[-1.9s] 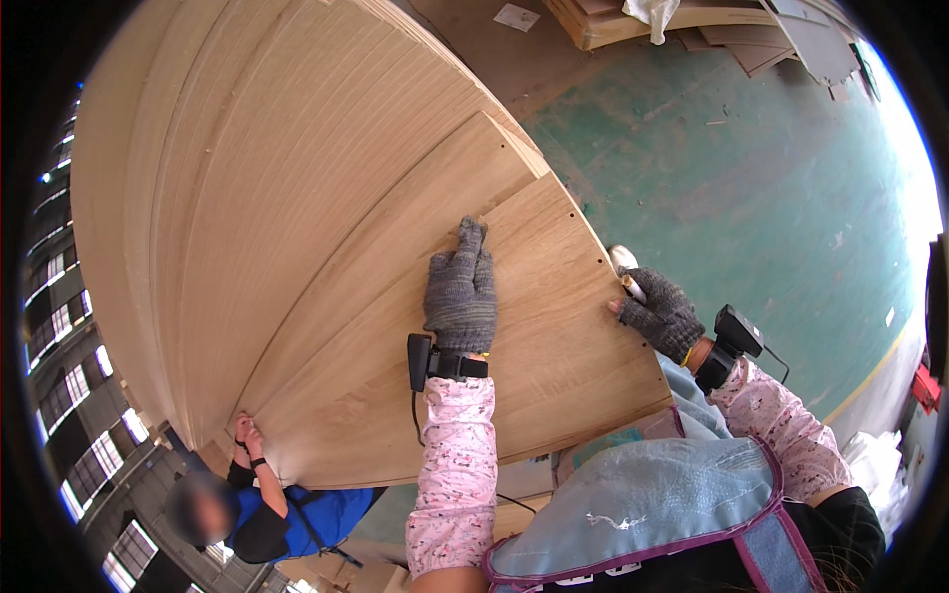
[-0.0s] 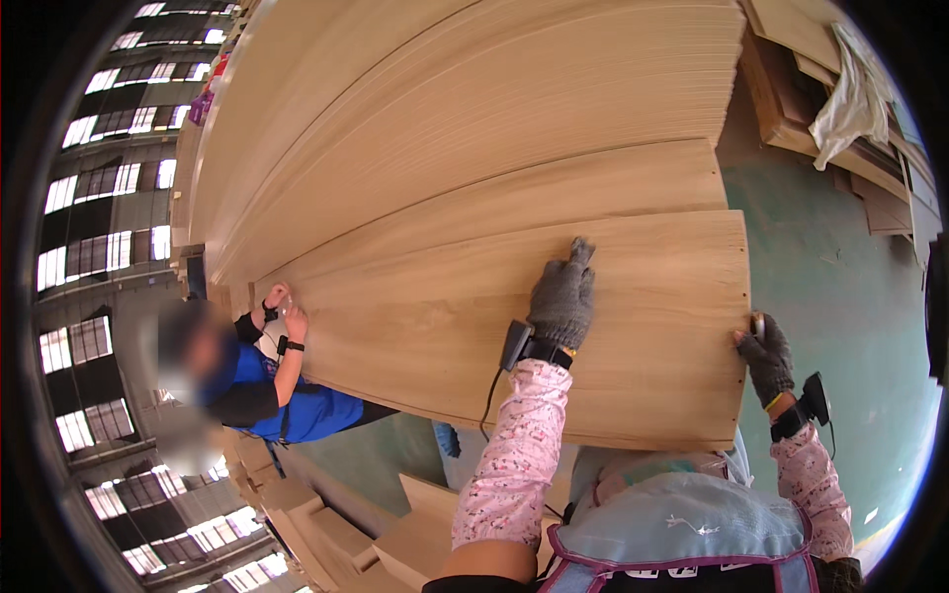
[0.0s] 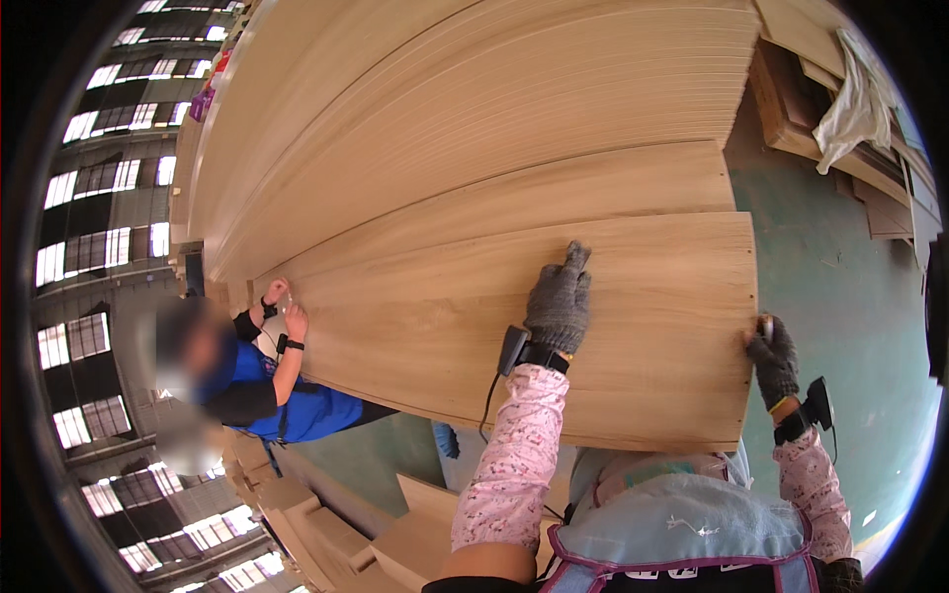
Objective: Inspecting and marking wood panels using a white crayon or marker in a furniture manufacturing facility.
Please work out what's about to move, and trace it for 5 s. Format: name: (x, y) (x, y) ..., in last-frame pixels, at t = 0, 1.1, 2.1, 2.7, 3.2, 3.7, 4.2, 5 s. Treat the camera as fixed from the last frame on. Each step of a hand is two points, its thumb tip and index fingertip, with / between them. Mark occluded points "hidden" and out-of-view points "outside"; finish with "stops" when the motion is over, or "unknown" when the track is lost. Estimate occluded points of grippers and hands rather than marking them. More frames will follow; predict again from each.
white crayon marker: (767, 326) (460, 341) (469, 349) (468, 349) (467, 349) (463, 347) stops
small metal scraper blade: (584, 252) (401, 322) (359, 274) (362, 271) (368, 268) (386, 264) (380, 265) (368, 258)
left hand: (582, 279)/(578, 246) (404, 337)/(393, 317) (362, 286)/(356, 274) (362, 282)/(358, 270) (371, 282)/(367, 266) (390, 280)/(387, 264) (374, 275)/(377, 266) (367, 265)/(364, 253)
right hand: (751, 335)/(757, 320) (458, 344)/(456, 330) (466, 352)/(464, 338) (465, 352)/(466, 339) (464, 352)/(465, 339) (460, 349)/(462, 338) stops

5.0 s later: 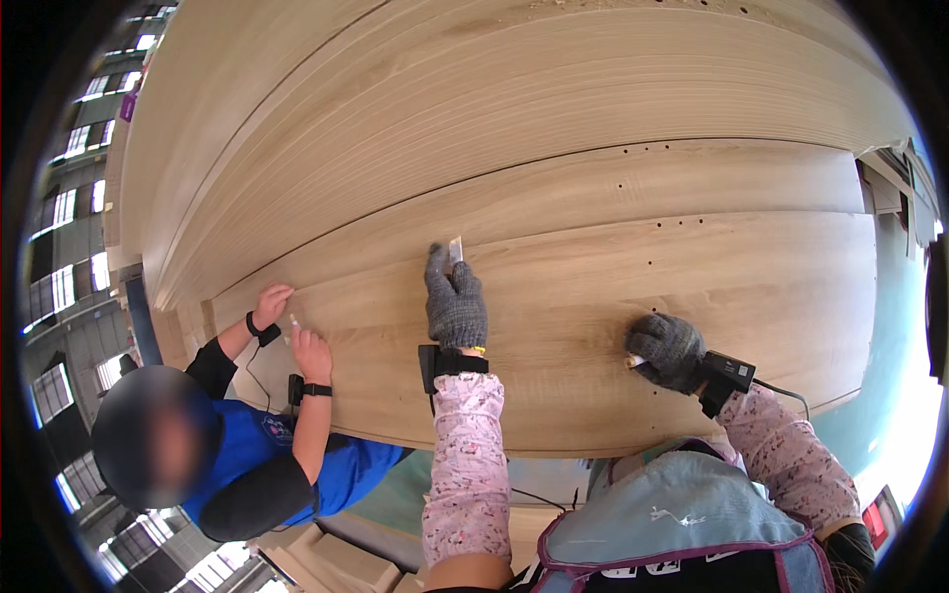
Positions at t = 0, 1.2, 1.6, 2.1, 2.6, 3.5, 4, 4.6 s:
white crayon marker: (635, 360) (647, 354) (646, 354) (643, 349) (651, 323) (642, 295) (449, 225) (415, 236)
small metal scraper blade: (455, 249) (521, 239) (493, 241) (595, 224) (578, 313) (498, 326) (452, 354) (475, 390)
left hand: (458, 261)/(446, 243) (521, 265)/(511, 241) (503, 261)/(482, 239) (598, 252)/(582, 221) (581, 335)/(571, 307) (502, 342)/(490, 322) (454, 377)/(443, 351) (475, 412)/(462, 386)
right hand: (630, 363)/(628, 345) (639, 357)/(638, 339) (640, 357)/(639, 338) (642, 354)/(636, 329) (649, 337)/(643, 316) (647, 306)/(634, 283) (465, 229)/(460, 209) (417, 233)/(412, 216)

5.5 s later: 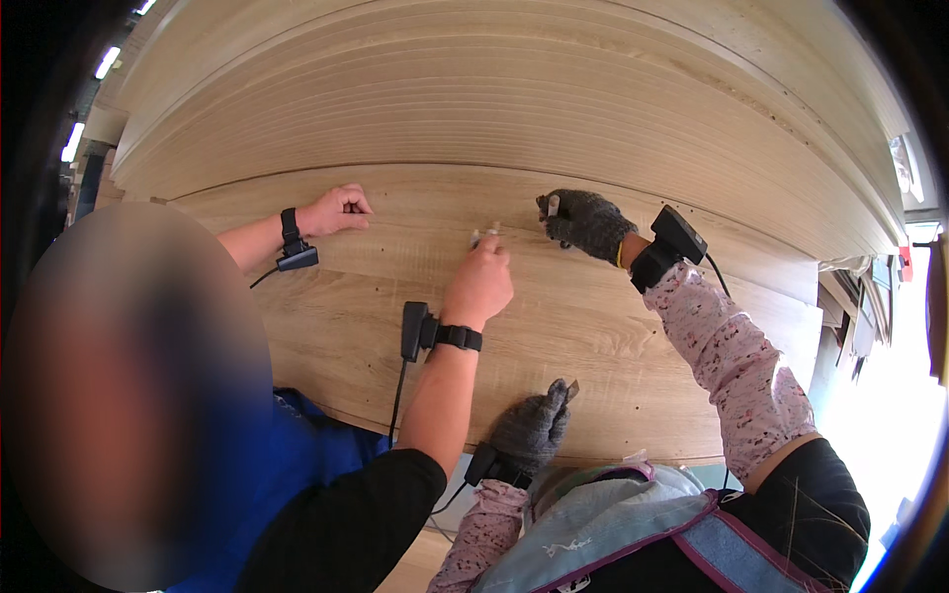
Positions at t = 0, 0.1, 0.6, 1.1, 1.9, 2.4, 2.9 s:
white crayon marker: (553, 205) (560, 201) (572, 198) (553, 187) (666, 215) (689, 220) (624, 214)
small metal scraper blade: (572, 390) (573, 391) (579, 387) (584, 387) (579, 385) (574, 384) (554, 384)
left hand: (501, 270)/(497, 263) (495, 272)/(491, 266) (548, 376)/(547, 349) (573, 410)/(574, 379) (570, 408)/(571, 374) (565, 403)/(568, 372) (553, 399)/(550, 376)
right hand: (550, 226)/(544, 210) (549, 222)/(548, 209) (556, 214)/(559, 207) (537, 205)/(538, 192) (648, 227)/(646, 220) (672, 234)/(669, 225) (616, 229)/(618, 216)

